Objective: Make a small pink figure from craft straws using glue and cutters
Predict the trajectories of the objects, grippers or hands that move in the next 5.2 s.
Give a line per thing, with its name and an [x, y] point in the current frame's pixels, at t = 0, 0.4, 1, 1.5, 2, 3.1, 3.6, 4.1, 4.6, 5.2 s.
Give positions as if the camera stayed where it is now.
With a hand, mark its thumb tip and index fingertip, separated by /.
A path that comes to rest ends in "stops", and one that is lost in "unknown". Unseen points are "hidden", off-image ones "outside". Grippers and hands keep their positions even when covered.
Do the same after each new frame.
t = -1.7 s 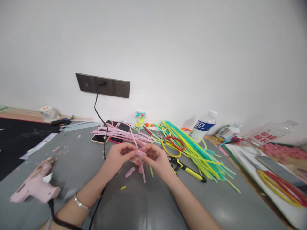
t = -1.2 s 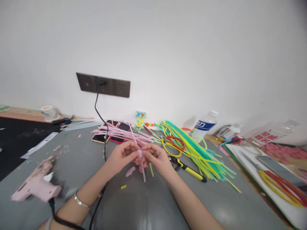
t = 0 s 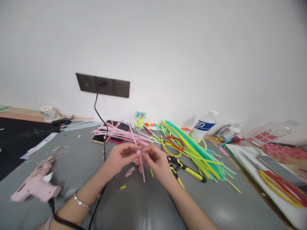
left hand: [139, 154]/[140, 150] [142, 157]/[139, 153] [141, 156]/[141, 153] [139, 154]/[139, 154] [137, 153]/[138, 153] [135, 151]/[137, 150] [134, 152]/[138, 152] [133, 150]/[137, 151] [136, 149]/[139, 146] [141, 150]/[140, 156]
right hand: [141, 152]/[142, 155] [140, 153]/[142, 156] [141, 151]/[144, 154] [142, 153]/[142, 155] [140, 156]/[141, 155] [143, 152]/[145, 159] [144, 151]/[147, 158] [143, 152]/[145, 160] [147, 147]/[148, 155] [147, 149]/[146, 150]

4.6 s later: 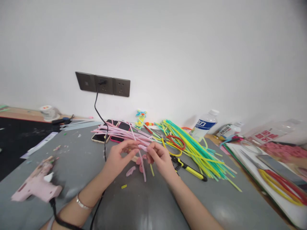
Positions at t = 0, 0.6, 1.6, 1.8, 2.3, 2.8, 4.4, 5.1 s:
small pink pipe-cleaner figure: [143, 148] [143, 149] [141, 151] [141, 150] [140, 148] [141, 149] [137, 146] [138, 144]
pink hot glue gun: [37, 183] [37, 183] [37, 183] [37, 183] [37, 183] [37, 183] [32, 184] [66, 147]
left hand: [137, 149]/[139, 145] [142, 149]/[141, 156] [143, 150]/[141, 156] [144, 153]/[140, 157] [142, 151]/[139, 157] [144, 152]/[141, 158] [139, 149]/[138, 154] [138, 147]/[138, 149]
right hand: [148, 146]/[149, 154] [148, 148]/[146, 149] [141, 153]/[143, 153] [142, 152]/[145, 152] [142, 152]/[144, 154] [143, 152]/[144, 153] [51, 192]/[53, 180] [49, 166]/[67, 153]

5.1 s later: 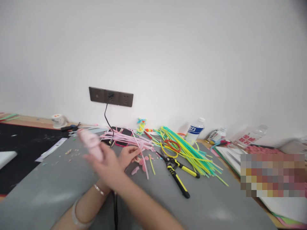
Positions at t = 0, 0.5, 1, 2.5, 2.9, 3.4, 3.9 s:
pink hot glue gun: [91, 144] [165, 143] [166, 148] [166, 150] stops
right hand: [82, 157]/[89, 151] [171, 144]/[164, 155] [171, 152]/[161, 159] [171, 154]/[160, 159] stops

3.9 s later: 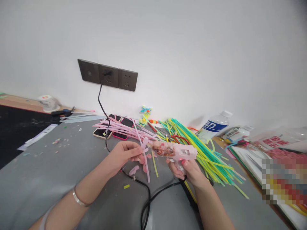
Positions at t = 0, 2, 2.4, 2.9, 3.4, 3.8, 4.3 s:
small pink pipe-cleaner figure: [144, 144] [146, 145] [146, 143] [144, 142] [140, 138] [146, 148] [147, 152]
pink hot glue gun: [177, 153] [29, 182] stops
black and yellow pliers: [182, 171] [182, 171] [179, 168] [187, 170] [168, 154] [166, 158] [166, 163]
left hand: [147, 150]/[141, 157] [148, 150]/[143, 158] [148, 149]/[142, 156] [145, 146]/[141, 155] [141, 143]/[137, 151] [147, 151]/[141, 160] [149, 155]/[141, 166]

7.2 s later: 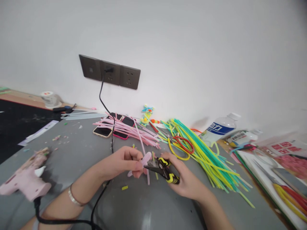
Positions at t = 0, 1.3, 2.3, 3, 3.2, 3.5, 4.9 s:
small pink pipe-cleaner figure: [146, 159] [146, 160] [146, 162] [158, 167] [157, 160] [155, 150] [155, 139]
black and yellow pliers: [164, 169] [164, 170] [166, 169] [173, 166] [173, 162] [171, 158] [168, 153]
left hand: [146, 166]/[138, 173] [146, 167]/[135, 169] [142, 155]/[138, 164] [139, 140]/[136, 150] [135, 135]/[133, 145] [131, 132]/[131, 141] [132, 135]/[132, 142]
right hand: [170, 179]/[158, 160] [171, 181]/[158, 164] [169, 176]/[160, 162] [169, 164]/[170, 158] [170, 163]/[170, 156] [169, 161]/[168, 152] [166, 159]/[164, 148]

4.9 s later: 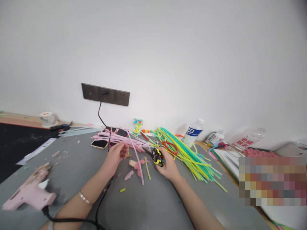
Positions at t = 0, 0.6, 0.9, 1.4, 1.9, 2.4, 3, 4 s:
small pink pipe-cleaner figure: [146, 146] [146, 145] [143, 147] [143, 147] [142, 147] [142, 148] [141, 151] [140, 151]

